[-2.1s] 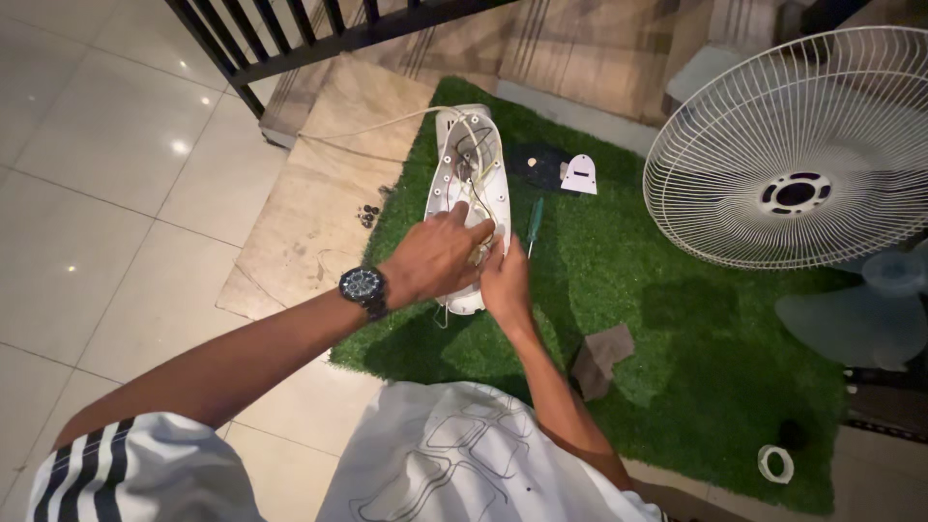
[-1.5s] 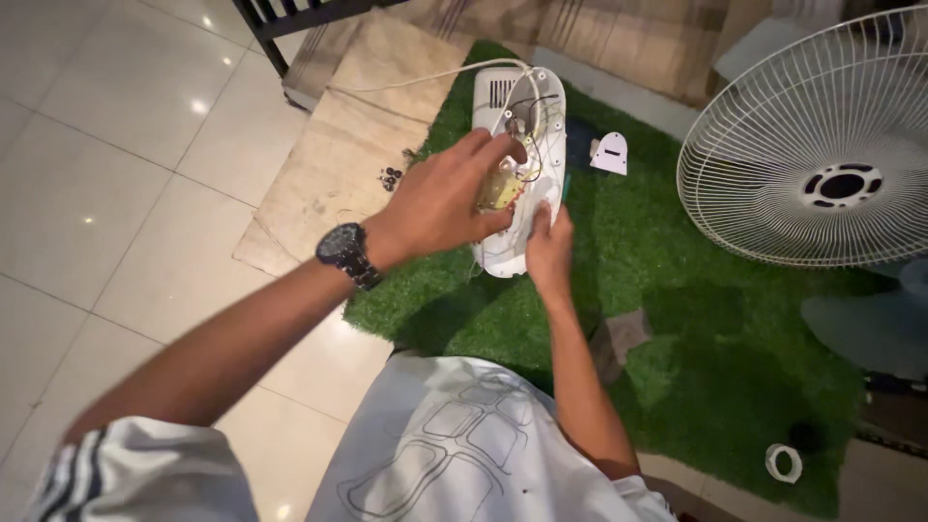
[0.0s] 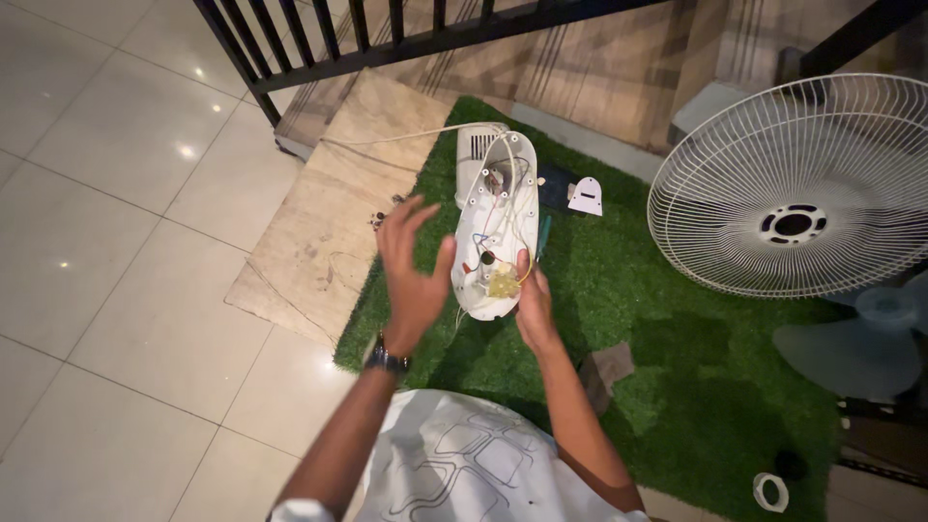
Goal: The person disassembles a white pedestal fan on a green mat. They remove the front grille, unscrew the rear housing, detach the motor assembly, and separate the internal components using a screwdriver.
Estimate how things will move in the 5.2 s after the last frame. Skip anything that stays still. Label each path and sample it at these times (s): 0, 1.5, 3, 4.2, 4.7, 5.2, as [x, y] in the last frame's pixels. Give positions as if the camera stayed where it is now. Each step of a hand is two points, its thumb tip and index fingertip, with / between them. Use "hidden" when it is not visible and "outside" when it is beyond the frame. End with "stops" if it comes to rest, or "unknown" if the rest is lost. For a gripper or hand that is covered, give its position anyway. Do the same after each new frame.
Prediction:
white fan body with motor: [496, 210] [505, 212] [513, 213] [514, 211] [520, 213] [486, 221]
yellow switch with wires and white cord: [502, 281] [502, 274] [500, 297] [463, 47] [362, 140] [353, 254]
left hand: [454, 235]/[436, 206] [497, 144]/[466, 170] [468, 327]/[461, 321] outside/[378, 21] [274, 124]/[276, 135] [308, 288]/[310, 292]
right hand: [526, 256]/[506, 244] [525, 253]/[509, 248] [538, 257]/[521, 249] [534, 255]/[521, 246] [537, 257]/[522, 249] [508, 265]/[502, 253]

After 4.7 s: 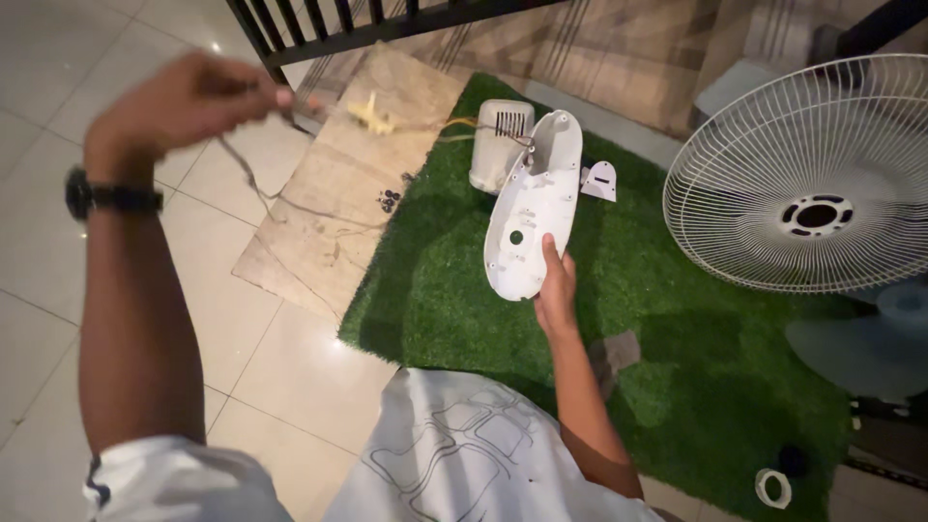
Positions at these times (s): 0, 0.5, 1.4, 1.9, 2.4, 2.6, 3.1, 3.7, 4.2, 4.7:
white fan body with motor: [532, 193] [498, 198] [489, 195] [477, 200] [507, 176] [514, 176] [516, 178] [488, 195] [451, 179] [464, 221]
yellow switch with wires and white cord: [371, 116] [363, 233] [398, 174] stops
light blue round knob: hidden hidden [528, 254] [521, 254] [551, 295] [571, 304] [601, 237] [605, 203] stops
left hand: [281, 99]/[283, 111] [317, 268]/[320, 272] [474, 216]/[439, 172] [466, 234]/[432, 201] [532, 267]/[468, 195] [537, 279]/[496, 203] [528, 281]/[492, 210] [517, 285]/[476, 221] [475, 252]/[438, 199] [413, 292]/[391, 236]
right hand: [549, 239]/[534, 230] [519, 247]/[513, 234] [539, 246]/[537, 241] [522, 255]/[526, 249] [563, 282]/[556, 291] [587, 293]/[570, 302] [607, 235]/[611, 232] [490, 220]/[492, 216] [495, 227]/[498, 227] [587, 308]/[596, 312]

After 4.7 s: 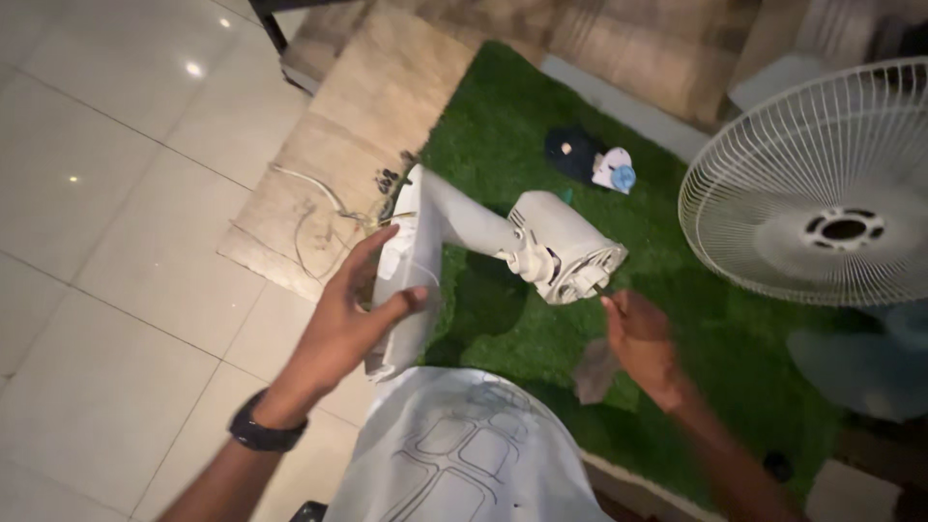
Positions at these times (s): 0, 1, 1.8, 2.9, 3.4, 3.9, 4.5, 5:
white fan body with motor: [478, 232] [524, 270] [526, 252] [543, 246] stops
green-handled screwdriver: [568, 217] [568, 217] [568, 217] [578, 216] [669, 170] [690, 268] [664, 269] [663, 274]
left hand: [419, 300]/[395, 232] [455, 210]/[455, 214] [446, 181]/[392, 148] [584, 221]/[566, 211] [657, 191]/[660, 170] [678, 273]/[691, 257] stops
right hand: [605, 303]/[614, 307] [623, 335]/[629, 335] [616, 300]/[620, 298] [656, 347]/[649, 340] [665, 315]/[671, 302] [662, 298]/[667, 275] [649, 302]/[649, 283] [647, 299]/[647, 283]

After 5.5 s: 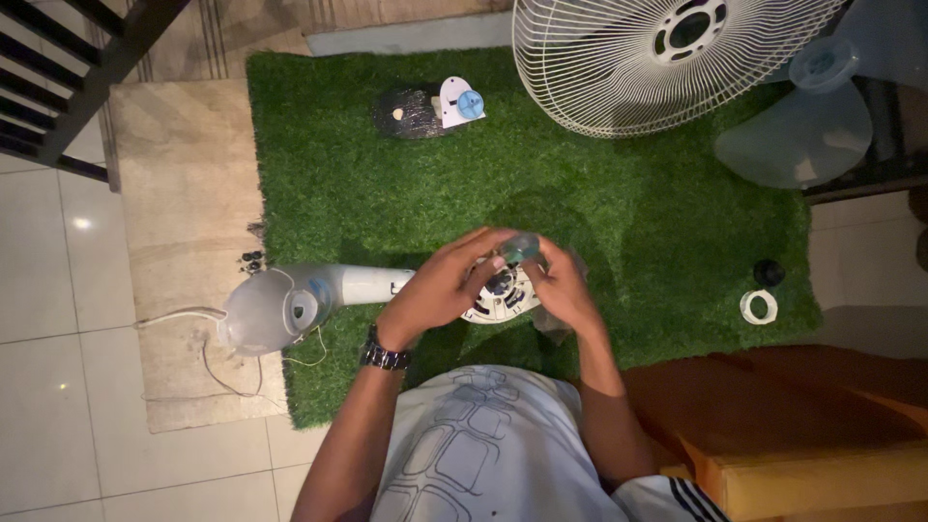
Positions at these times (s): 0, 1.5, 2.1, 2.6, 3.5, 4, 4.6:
green-handled screwdriver: [516, 252] hidden [510, 231] [513, 251] [525, 242] [522, 230] [517, 248]
left hand: [501, 263]/[516, 231] [542, 214]/[537, 247] [549, 211]/[527, 211] [561, 239]/[529, 219] [543, 246]/[531, 225] [539, 235]/[531, 215] [542, 246]/[523, 224]
right hand: [519, 260]/[511, 245] [510, 245]/[515, 225] [506, 253]/[506, 236] stops

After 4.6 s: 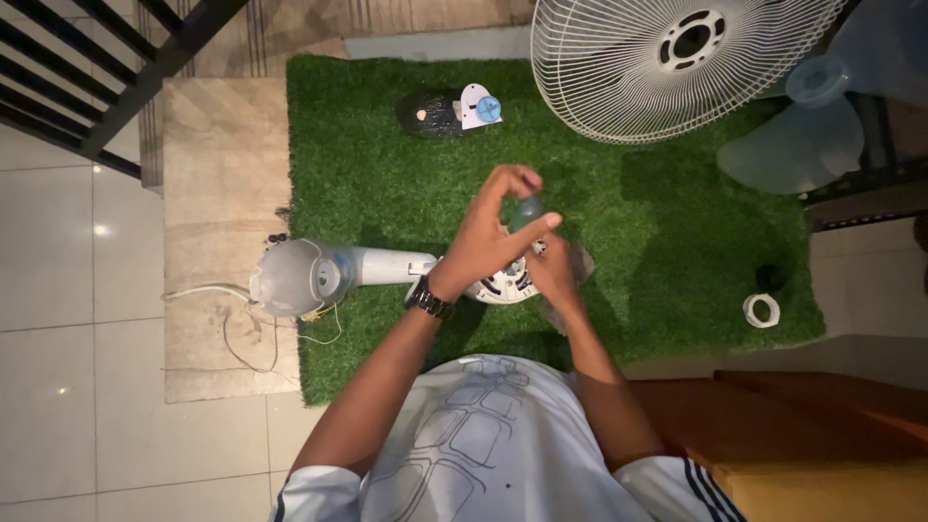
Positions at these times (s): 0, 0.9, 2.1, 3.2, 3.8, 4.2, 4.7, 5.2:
left hand: [551, 215]/[535, 197] [548, 213]/[539, 184] [548, 210]/[532, 177] [546, 245]/[539, 187] [534, 237]/[532, 194] [531, 240]/[520, 206] [527, 235]/[526, 205] [504, 240]/[503, 239]
right hand: [522, 243]/[522, 230] [519, 239]/[519, 221] [519, 241]/[520, 226] [542, 199]/[547, 193] [530, 195]/[543, 174] [521, 215]/[530, 188] [531, 214]/[537, 182] [536, 208]/[554, 184]

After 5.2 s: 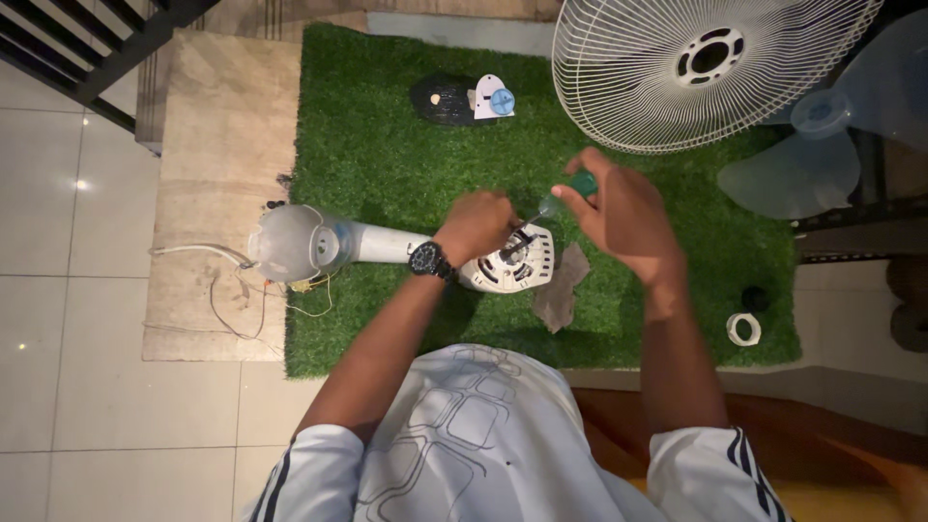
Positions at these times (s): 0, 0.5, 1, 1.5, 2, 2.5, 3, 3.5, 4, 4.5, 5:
green-handled screwdriver: [552, 204] [556, 209] [598, 206] [603, 289] [529, 302] [479, 380] [459, 403] [580, 253] [599, 253] [591, 240] [591, 237]
left hand: [511, 229]/[509, 228] [512, 229]/[506, 222] [486, 237]/[480, 230] [319, 353]/[321, 345] [233, 278]/[232, 272] [256, 216]/[254, 209] [163, 165]/[166, 159] [400, 284]/[392, 251] [557, 283]/[542, 225] [549, 280]/[537, 226] [549, 281]/[536, 230]
right hand: [554, 195]/[572, 175] [564, 194]/[581, 181] [623, 195]/[644, 186] [635, 267]/[610, 258] [552, 258]/[535, 255] [505, 345]/[495, 335] [482, 387]/[489, 366] [636, 254]/[602, 248] [649, 226]/[611, 248] [630, 213]/[597, 235] [633, 207]/[599, 231]

